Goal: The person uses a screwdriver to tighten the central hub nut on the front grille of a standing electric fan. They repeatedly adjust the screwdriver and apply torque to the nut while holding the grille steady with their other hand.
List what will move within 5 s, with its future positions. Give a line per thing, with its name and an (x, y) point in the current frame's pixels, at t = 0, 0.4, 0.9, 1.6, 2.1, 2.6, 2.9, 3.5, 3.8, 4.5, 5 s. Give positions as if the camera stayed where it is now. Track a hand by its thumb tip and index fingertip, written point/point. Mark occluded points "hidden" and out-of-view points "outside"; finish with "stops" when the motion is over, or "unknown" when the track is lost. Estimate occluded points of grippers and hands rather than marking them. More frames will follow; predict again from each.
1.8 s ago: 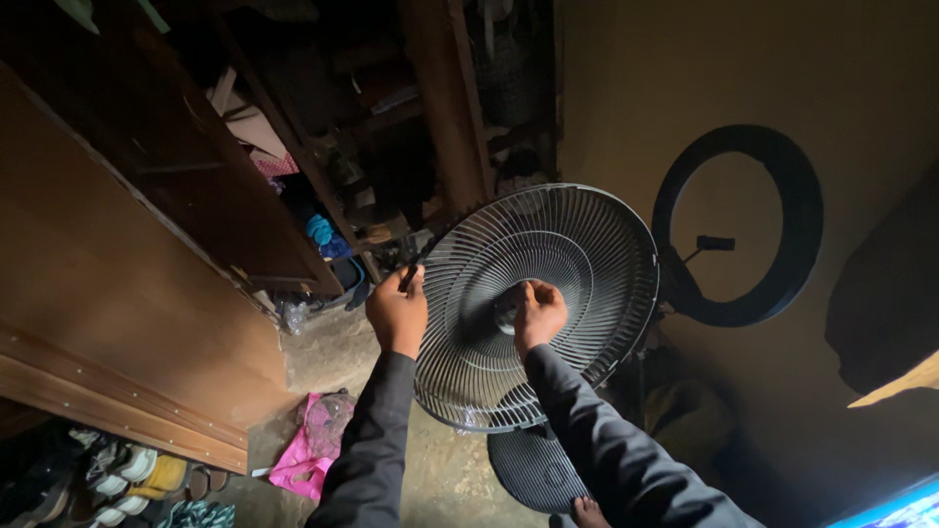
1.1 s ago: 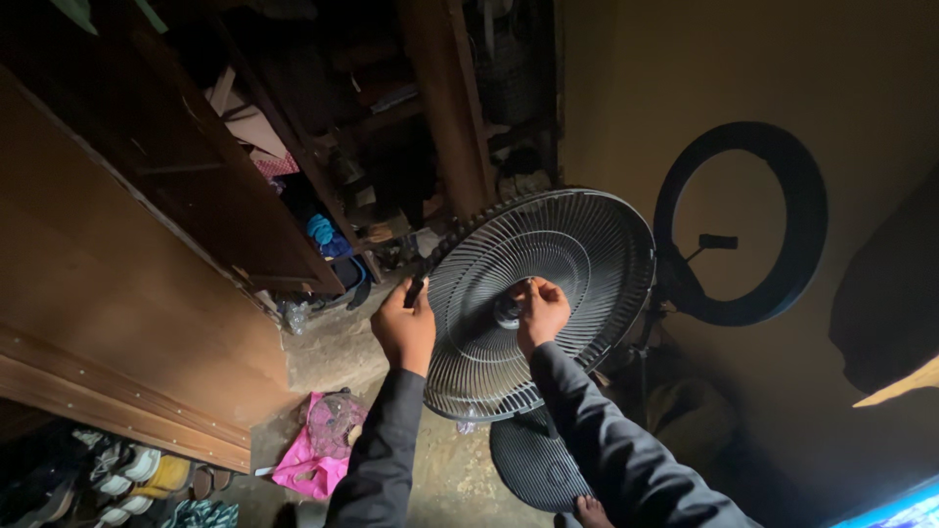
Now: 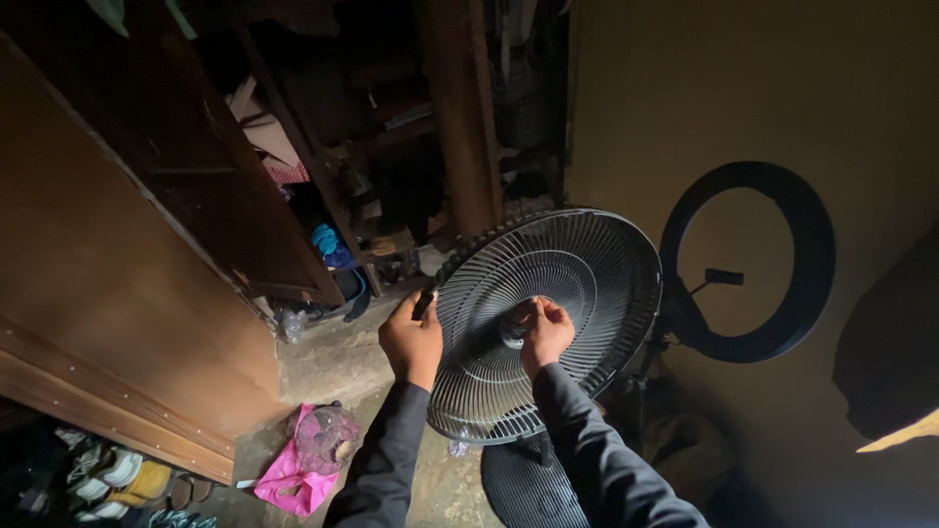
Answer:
black round wire fan grille: (538, 323) (539, 324) (536, 325) (538, 329) (549, 337) (542, 340) (536, 343) (538, 336) stops
left hand: (432, 295)/(426, 289) (434, 297)/(426, 291) (432, 291)/(428, 288) (450, 272)/(442, 274) (491, 244)/(484, 243) (480, 244)/(476, 250) (457, 258)/(451, 264) (455, 257)/(449, 261) (453, 267)/(449, 268) (434, 297)/(432, 293) (429, 306)/(424, 302)
right hand: (537, 300)/(538, 298) (537, 301)/(537, 300) (526, 306)/(528, 304) (536, 300)/(537, 304) (554, 309)/(554, 309) (543, 317)/(544, 320) (540, 318)/(538, 319) (540, 315)/(538, 305) (540, 320)/(534, 308) (537, 305)/(537, 305) (536, 307)/(534, 306)

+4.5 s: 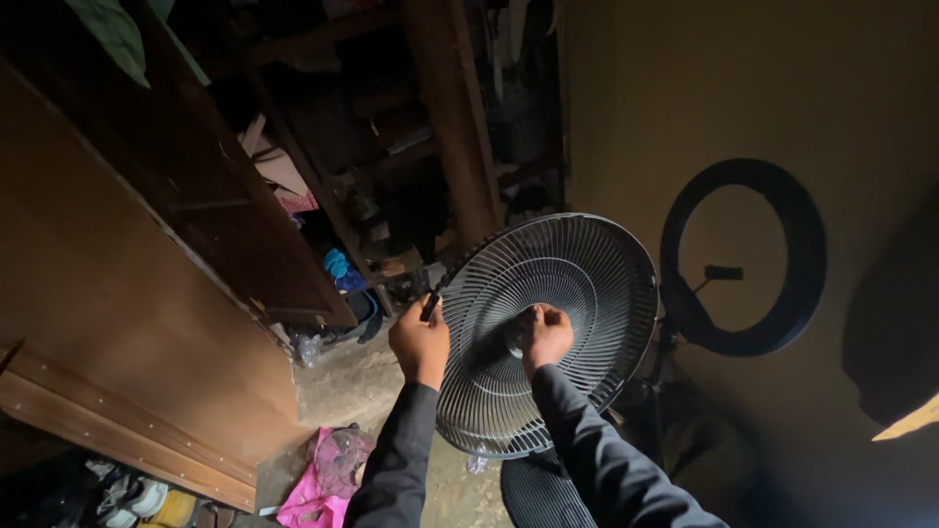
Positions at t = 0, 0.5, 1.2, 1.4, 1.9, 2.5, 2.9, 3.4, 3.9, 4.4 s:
left hand: (437, 301)/(434, 298) (432, 310)/(428, 306) (429, 312)/(423, 309) (427, 311)/(421, 308) (422, 335)/(419, 329) (423, 333)/(420, 325) (425, 335)/(421, 327) (423, 326)/(419, 319) (423, 344)/(420, 337) (414, 348)/(413, 342)
right hand: (538, 307)/(539, 306) (538, 308)/(536, 307) (527, 316)/(527, 319) (535, 310)/(535, 311) (530, 311)/(534, 315) (534, 314)/(535, 315) (530, 313)/(532, 315) (521, 390)/(523, 386) (522, 386)/(522, 381) (521, 384)/(519, 375)

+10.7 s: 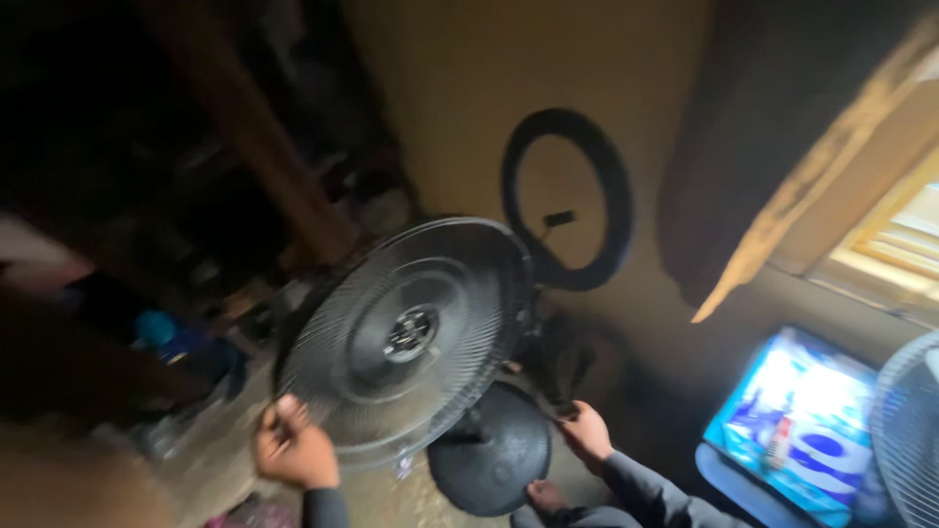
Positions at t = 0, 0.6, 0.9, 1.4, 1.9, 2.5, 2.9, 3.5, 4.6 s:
black round wire fan grille: (406, 336) (340, 369) (398, 336) (409, 333) stops
red-handled screwdriver: (782, 430) (710, 390) (775, 414) (706, 369) (480, 399) (455, 399) (453, 397) (451, 399) (432, 413)
left hand: (284, 398)/(285, 403) (214, 462)/(213, 475) (278, 408)/(273, 408) (289, 401)/(285, 396) (292, 399)/(287, 394) stops
right hand: (554, 416)/(557, 413) (674, 400)/(686, 381) (513, 487)/(514, 467) (577, 441)/(576, 430) (511, 426)/(502, 397) (481, 420)/(471, 394) (477, 420)/(469, 395) (476, 418)/(470, 395) (452, 447)/(434, 418)

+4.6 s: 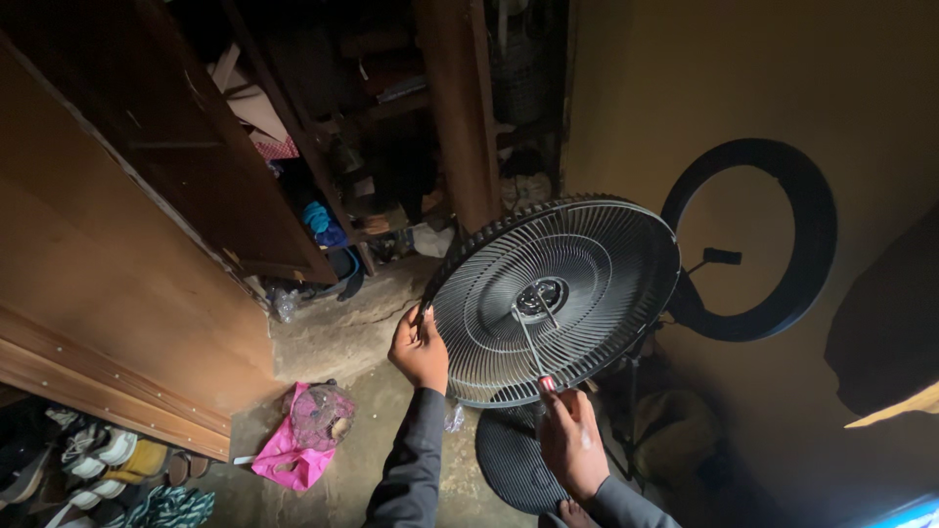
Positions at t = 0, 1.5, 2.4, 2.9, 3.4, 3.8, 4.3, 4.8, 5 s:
right hand: (545, 421)/(541, 387) (549, 419)/(556, 394) (549, 420)/(556, 394) (554, 416)/(561, 392) (569, 396)/(571, 387) (550, 416)/(569, 383) (557, 414)/(564, 390) (542, 413)/(560, 390) (554, 411)/(570, 389)

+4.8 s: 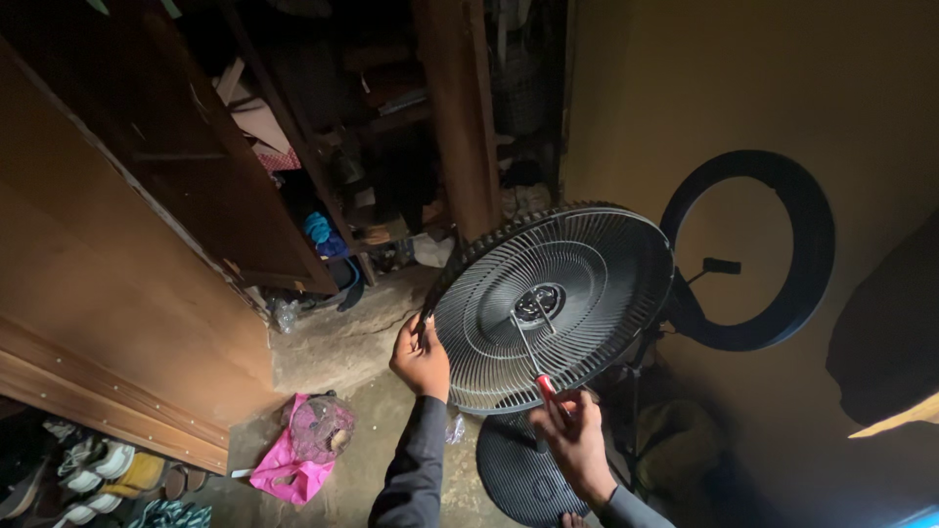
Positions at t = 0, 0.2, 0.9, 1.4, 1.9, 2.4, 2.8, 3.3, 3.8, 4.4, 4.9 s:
left hand: (428, 319)/(422, 313) (429, 320)/(423, 314) (428, 323)/(422, 315) (428, 323)/(421, 316) (428, 323)/(423, 316) (431, 318)/(426, 310) (436, 312)/(430, 305) (431, 320)/(425, 314) (431, 319)/(425, 312) (431, 314)/(425, 306) (440, 297)/(431, 290)
right hand: (542, 419)/(559, 397) (553, 417)/(569, 395) (563, 413)/(571, 403) (566, 410)/(566, 412) (571, 413)/(570, 411) (564, 413)/(564, 411) (561, 415)/(560, 413) (552, 417)/(565, 406) (548, 427)/(561, 412) (555, 419)/(562, 409) (555, 417)/(560, 408)

